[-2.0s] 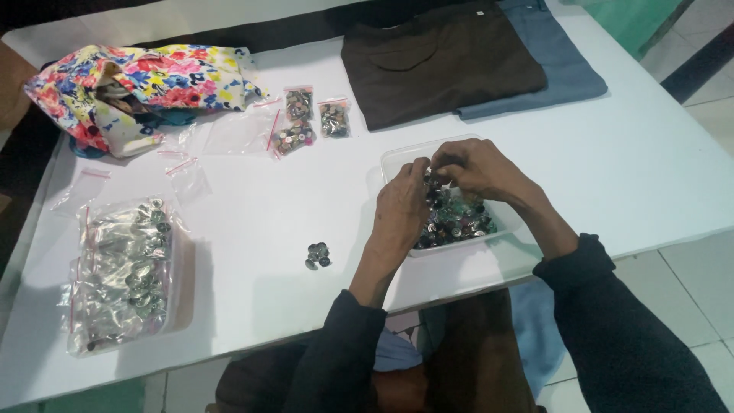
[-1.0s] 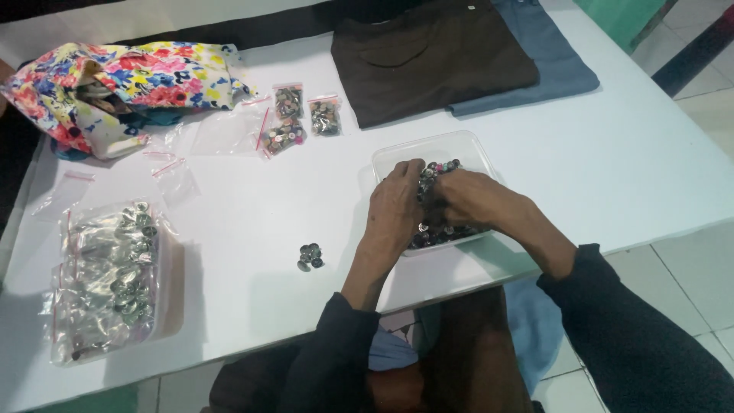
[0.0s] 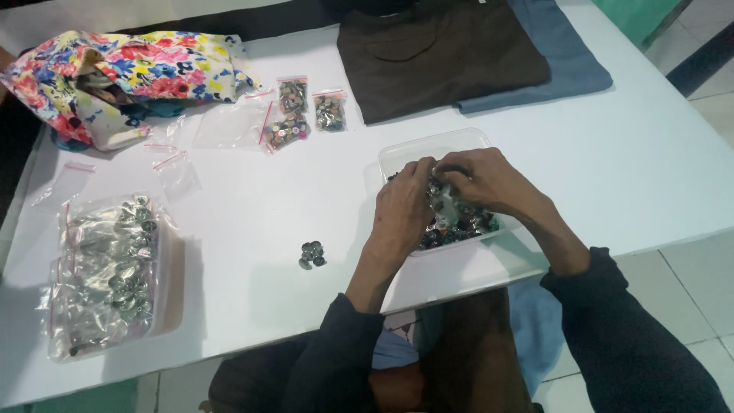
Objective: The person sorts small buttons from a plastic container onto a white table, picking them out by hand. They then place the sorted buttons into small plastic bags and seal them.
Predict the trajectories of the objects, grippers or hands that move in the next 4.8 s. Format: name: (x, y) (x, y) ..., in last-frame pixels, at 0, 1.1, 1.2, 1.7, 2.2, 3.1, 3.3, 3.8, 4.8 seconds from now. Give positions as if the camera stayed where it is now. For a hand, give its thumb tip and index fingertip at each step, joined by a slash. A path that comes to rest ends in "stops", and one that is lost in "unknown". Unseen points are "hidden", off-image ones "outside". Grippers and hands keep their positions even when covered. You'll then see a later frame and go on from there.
left hand: (423, 200)/(435, 169) (428, 193)/(432, 169) (430, 194)/(433, 172) (421, 199)/(427, 176) (420, 193)/(430, 174) (433, 172)/(440, 169) (430, 169)/(427, 161) (429, 168)/(429, 163) (419, 173)/(423, 166)
right hand: (445, 172)/(436, 170) (448, 177)/(433, 168) (448, 178)/(431, 168) (455, 178)/(440, 170) (461, 183)/(454, 178) (452, 175)/(447, 161) (441, 224)/(434, 207) (444, 225)/(429, 224) (429, 202)/(433, 198)

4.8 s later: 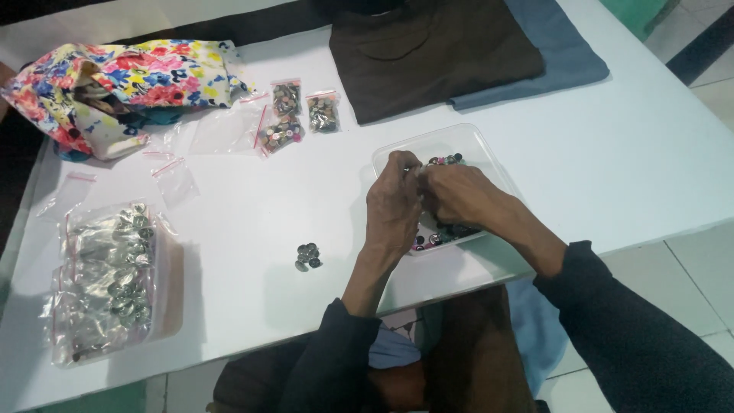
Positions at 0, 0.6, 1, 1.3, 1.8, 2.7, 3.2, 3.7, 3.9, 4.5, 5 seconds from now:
left hand: (412, 172)/(416, 166) (411, 170)/(414, 162) (410, 172)/(413, 167) (410, 173)/(412, 165) (405, 171)/(409, 163) (408, 170)/(410, 162) (400, 175)/(404, 163) (294, 290)/(295, 286) (304, 279)/(301, 274) (302, 287)/(296, 278) (241, 254)/(239, 239)
right hand: (425, 200)/(429, 196) (418, 212)/(423, 201) (426, 197)/(425, 197) (423, 194)/(419, 192) (431, 212)/(432, 211) (429, 191)/(433, 191) (417, 164)/(410, 152) (328, 279)/(314, 278) (316, 276)/(316, 269) (310, 282)/(310, 261) (285, 252)/(290, 234)

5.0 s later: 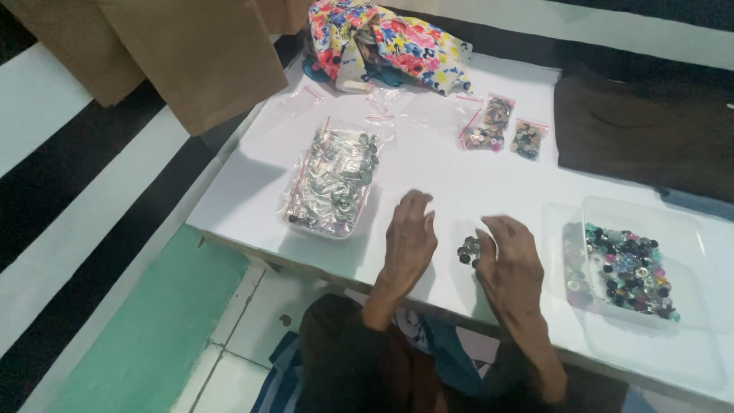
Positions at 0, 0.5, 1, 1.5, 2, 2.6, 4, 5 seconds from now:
small clear zip bag with red strip: (381, 128) (381, 128) (418, 150) (453, 174) (486, 225) (522, 271) (524, 264) (474, 240)
left hand: (430, 213)/(434, 201) (411, 178)/(393, 146) (414, 170)/(414, 160) (450, 170)/(443, 168) (459, 213)/(461, 214) (527, 286)/(523, 269) (505, 280)/(523, 266) (453, 237)/(457, 236)
right hand: (479, 232)/(484, 220) (412, 172)/(398, 136) (432, 166)/(431, 157) (465, 166)/(469, 158) (508, 227)/(502, 222) (513, 266)/(512, 269) (543, 278)/(516, 271) (506, 256)/(503, 223)

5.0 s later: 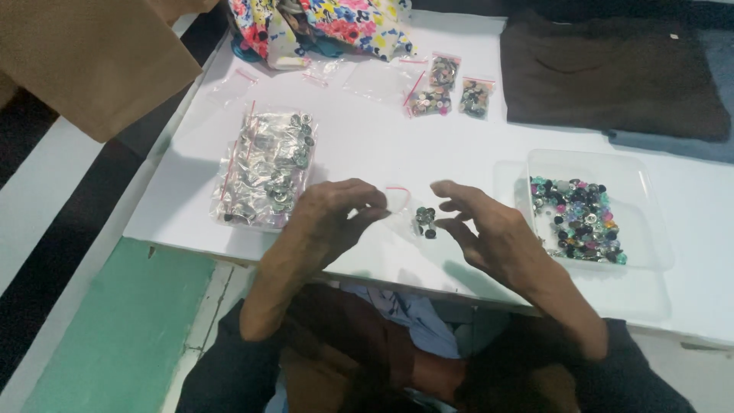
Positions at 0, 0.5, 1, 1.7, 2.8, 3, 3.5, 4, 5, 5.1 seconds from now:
small clear zip bag with red strip: (400, 212) (401, 214) (405, 216) (410, 204) (412, 208) (410, 207) (409, 199) (414, 203) (393, 202) (395, 203)
left hand: (384, 212)/(386, 210) (386, 223)/(385, 214) (381, 207)/(382, 211) (390, 198)/(398, 202) (403, 195)/(415, 161) (405, 197)/(416, 163) (402, 187)/(412, 159) (405, 196)/(429, 169) (382, 191)/(387, 189) (384, 192)/(387, 191)
right hand: (443, 223)/(434, 190) (433, 236)/(431, 221) (449, 238)/(439, 228) (436, 217)/(411, 200) (423, 199)/(418, 178) (423, 195)/(415, 178) (423, 194)/(417, 183) (440, 194)/(426, 186) (440, 219)/(426, 205) (437, 212)/(427, 203)

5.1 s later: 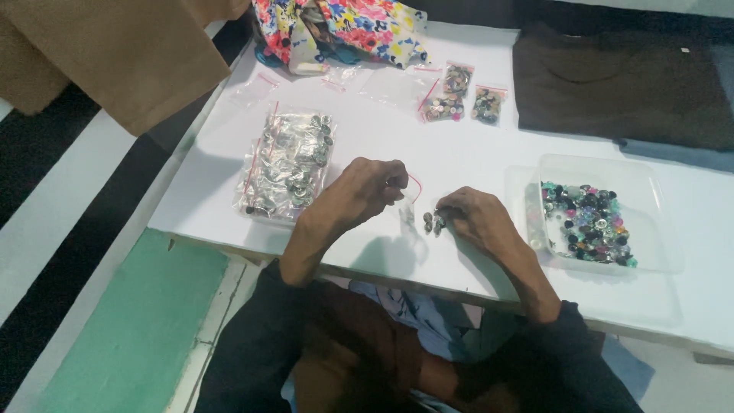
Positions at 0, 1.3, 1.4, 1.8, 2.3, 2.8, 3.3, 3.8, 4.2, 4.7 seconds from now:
small clear zip bag with red strip: (407, 202) (400, 203) (402, 204) (405, 207) (394, 205) (400, 207) (399, 205) (411, 182) (411, 195) (400, 202)
small bunch of dark buttons: (435, 223) (436, 225) (441, 224) (423, 182) (394, 214) (398, 215) (397, 214) (414, 190) (413, 204) (404, 210)
left hand: (397, 191)/(400, 190) (394, 191)/(397, 189) (397, 190)/(400, 190) (400, 195)/(404, 190) (391, 193)/(391, 190) (395, 195)/(399, 192) (393, 199)/(395, 193) (415, 185)/(393, 136) (414, 179)/(411, 176) (405, 187)/(402, 184)
right hand: (447, 214)/(437, 205) (443, 229)/(440, 218) (448, 227)/(445, 216) (417, 188)/(410, 170) (422, 232)/(419, 216) (424, 186)/(420, 176) (409, 202)/(414, 168) (427, 179)/(429, 147) (424, 175)/(420, 169) (415, 180)/(412, 179)

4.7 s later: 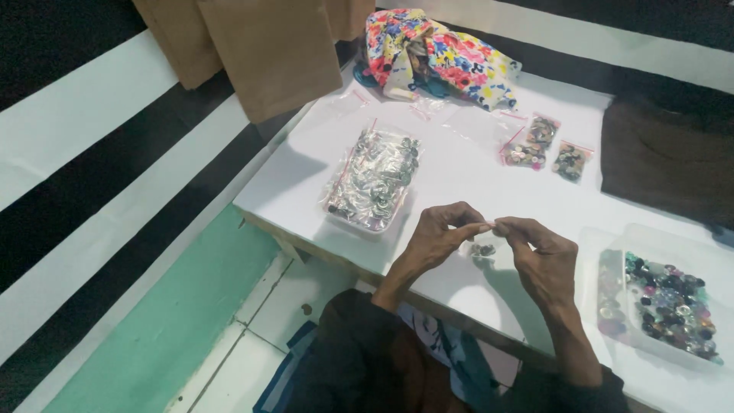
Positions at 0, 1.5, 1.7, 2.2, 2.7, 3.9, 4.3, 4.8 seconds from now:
small clear zip bag with red strip: (483, 242) (365, 190) (369, 190) (372, 186) (372, 186) hidden hidden hidden
small bunch of dark buttons: (483, 250) (368, 198) (372, 198) hidden hidden hidden hidden hidden
left hand: (489, 228)/(486, 225) (347, 186)/(358, 176) (350, 181)/(358, 169) (352, 168)/(353, 159) (356, 164)/(342, 147) (387, 217)/(384, 196) (643, 293)/(664, 282) (652, 294)/(659, 283)
right hand: (500, 225)/(498, 222) (379, 204)/(374, 194) (386, 197)/(380, 186) (398, 174)/(394, 154) (375, 173)/(376, 156) (436, 187)/(445, 166) (672, 238)/(665, 235) (704, 295)/(686, 279)

